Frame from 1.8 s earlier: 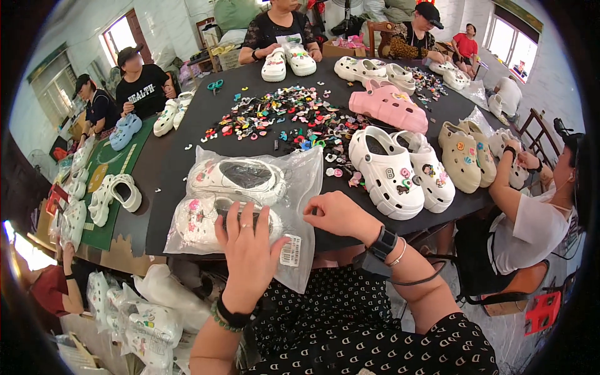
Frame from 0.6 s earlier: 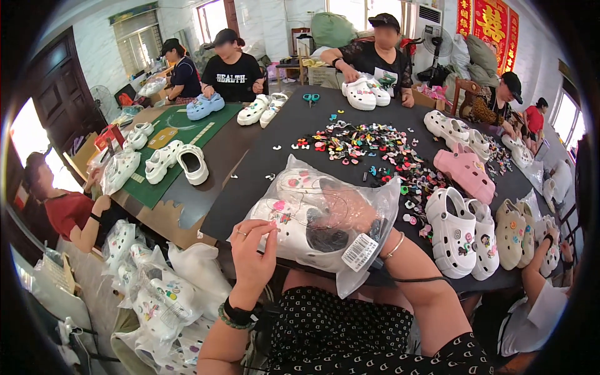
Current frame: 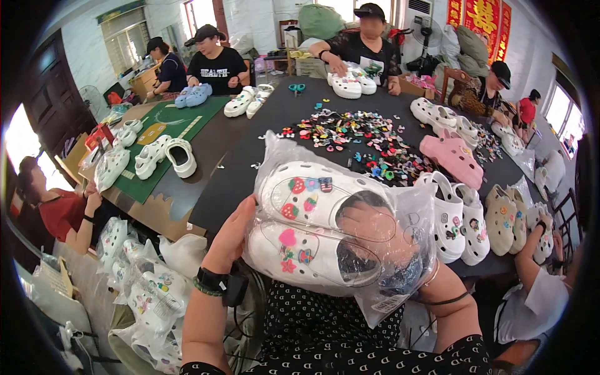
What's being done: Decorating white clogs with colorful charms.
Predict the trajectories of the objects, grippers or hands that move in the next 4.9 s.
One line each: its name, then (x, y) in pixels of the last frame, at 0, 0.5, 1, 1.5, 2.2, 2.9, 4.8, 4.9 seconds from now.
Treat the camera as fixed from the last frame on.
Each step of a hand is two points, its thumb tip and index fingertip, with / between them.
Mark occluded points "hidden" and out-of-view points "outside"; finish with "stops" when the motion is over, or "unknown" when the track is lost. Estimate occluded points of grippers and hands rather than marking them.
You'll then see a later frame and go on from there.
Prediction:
white clog with strawberry charms: (323, 197) (352, 214) (371, 180) (368, 192) stops
white clog with pink heart charm: (309, 255) (334, 269) (330, 200) (325, 194) stops
clear plastic bag: (333, 225) (254, 219) (192, 205) (192, 252) (265, 256) (288, 233) (312, 252) (310, 252)
left hand: (249, 199)/(261, 195) (173, 185)/(180, 184) (125, 219)/(127, 214) (129, 283)/(113, 268) (211, 280)/(200, 249) (278, 257)/(285, 244) (285, 251)/(324, 244) (291, 252)/(321, 246)
right hand: (349, 239)/(343, 225) (371, 259)/(369, 244) (348, 200)/(365, 195) (311, 277)/(292, 215) (315, 255)/(312, 221) (314, 291)/(303, 272) (343, 270)/(335, 249) (341, 272)/(332, 252)

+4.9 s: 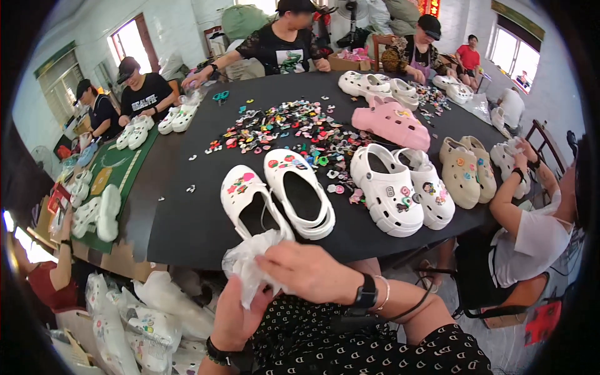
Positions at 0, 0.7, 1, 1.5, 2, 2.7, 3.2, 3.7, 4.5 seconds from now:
white clog with strawberry charms: (298, 191) (298, 191) (298, 191) (298, 191) (298, 191) (298, 191) (296, 192) (277, 212) (256, 216)
white clog with pink heart charm: (253, 203) (253, 203) (253, 203) (249, 205) (248, 205) (249, 212) (255, 211) (238, 197) (233, 189)
clear plastic bag: (250, 264) (261, 284) (269, 244) (255, 207) (253, 203) (254, 205) (254, 206) (231, 195) (215, 185)
left hand: (226, 271)/(257, 256) (257, 283)/(266, 258) (235, 270)/(221, 233) (245, 221)/(228, 197) (242, 222)/(234, 199) (238, 222)/(230, 197) (238, 219)/(231, 198) (215, 193)/(228, 175) (236, 198)/(245, 207)
right hand: (280, 280)/(264, 262) (291, 281)/(266, 264) (297, 243)/(279, 230) (263, 231)/(259, 226) (261, 226)/(249, 217) (249, 202)/(236, 186) (323, 231)/(310, 205) (269, 263)/(269, 246) (314, 183)/(314, 177)

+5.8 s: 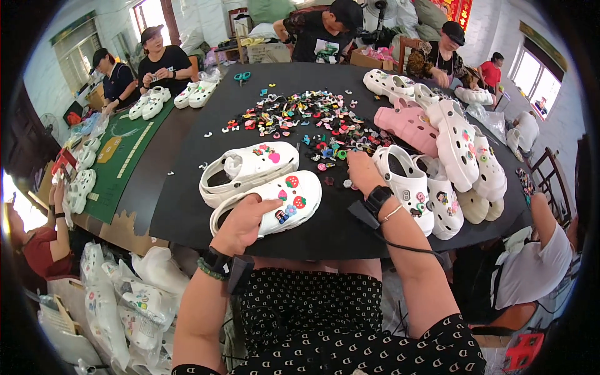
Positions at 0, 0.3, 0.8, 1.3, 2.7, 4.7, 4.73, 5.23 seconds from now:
small teal charm: hidden (314, 174) (292, 193) hidden (285, 187) stops
left hand: (279, 203)/(282, 200) (279, 208)/(283, 200) (280, 211)/(284, 203) (287, 211)/(293, 203) (277, 198)/(263, 203) (245, 161)/(229, 171) (245, 161)/(229, 171) (255, 158)/(238, 170)
right hand: (353, 165)/(352, 161) (319, 175)/(318, 168) (297, 196)/(298, 192) (304, 194)/(298, 168) (314, 221)/(317, 187) (326, 151)/(325, 149) (326, 151)/(325, 150) (323, 141)/(323, 137)

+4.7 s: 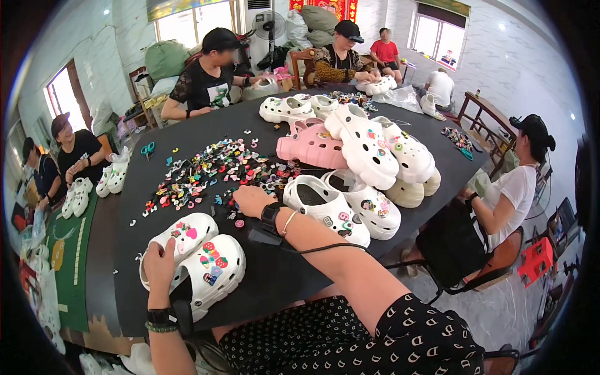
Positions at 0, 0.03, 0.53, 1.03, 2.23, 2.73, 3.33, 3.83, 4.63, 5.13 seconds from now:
white clog with pink heart charm: (178, 244) (179, 243) (179, 244) (175, 251) stops
small blue-purple charm: hidden hidden (232, 191) (191, 237) (196, 244) (198, 250) (196, 244) (189, 253) stops
right hand: (241, 201)/(240, 200) (242, 202)/(241, 201) (233, 196)/(232, 192) (191, 236)/(186, 231) (199, 243)/(175, 221) (199, 247)/(174, 224) (191, 244)/(176, 227) (194, 242)/(183, 224) (194, 238)/(192, 234) (192, 238)/(191, 235)

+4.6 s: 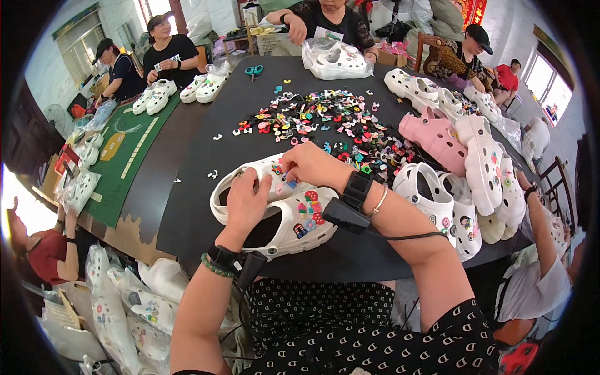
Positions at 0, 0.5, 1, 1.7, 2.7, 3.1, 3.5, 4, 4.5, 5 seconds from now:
white clog with pink heart charm: (261, 185) (259, 184) (254, 187) (258, 184) (281, 177) (293, 181) (297, 187) (291, 193) (273, 189) (277, 193)
left hand: (269, 179)/(255, 188) (270, 177)/(256, 188) (269, 178)/(255, 188) (268, 180)/(254, 190) (259, 181)/(246, 190) (255, 177)/(241, 188) (258, 176)/(243, 186) (254, 183)/(242, 191) (269, 183)/(255, 194) (266, 183)/(252, 195)
right hand: (289, 177)/(288, 173) (287, 177)/(287, 173) (286, 177)/(280, 161) (285, 183)/(283, 167) (277, 189)/(273, 152) (277, 186)/(274, 166) (277, 183)/(274, 182) (279, 187)/(277, 157) (285, 187)/(287, 154) (289, 186)/(286, 156)

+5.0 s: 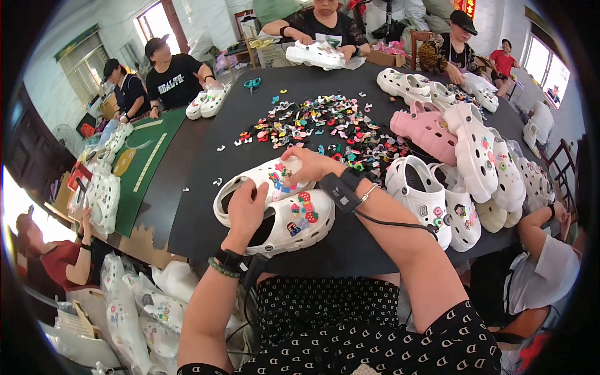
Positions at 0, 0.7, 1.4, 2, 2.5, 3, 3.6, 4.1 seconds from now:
white clog with strawberry charms: (288, 223) (288, 223) (280, 229) (196, 159) (154, 161) stops
white clog with pink heart charm: (262, 187) (260, 186) (239, 197) (174, 149) (153, 173) (135, 198) stops
pair of white platform clogs with cartoon charms: (432, 202) (432, 202) (432, 202) (432, 202) (432, 202) (432, 202) (426, 208) (374, 186)
left hand: (265, 185)/(253, 197) (268, 184)/(257, 195) (256, 217)/(247, 210) (169, 173)/(161, 169) (170, 144)/(169, 142) (425, 198)/(427, 168) (449, 215)/(437, 201) (378, 180)/(361, 167)
right hand: (287, 187)/(284, 160) (288, 184)/(288, 162) (355, 217)/(353, 207) (356, 223)/(353, 213) (344, 223)/(343, 212) (336, 228)/(337, 208) (331, 225)/(333, 203) (349, 220)/(341, 192)

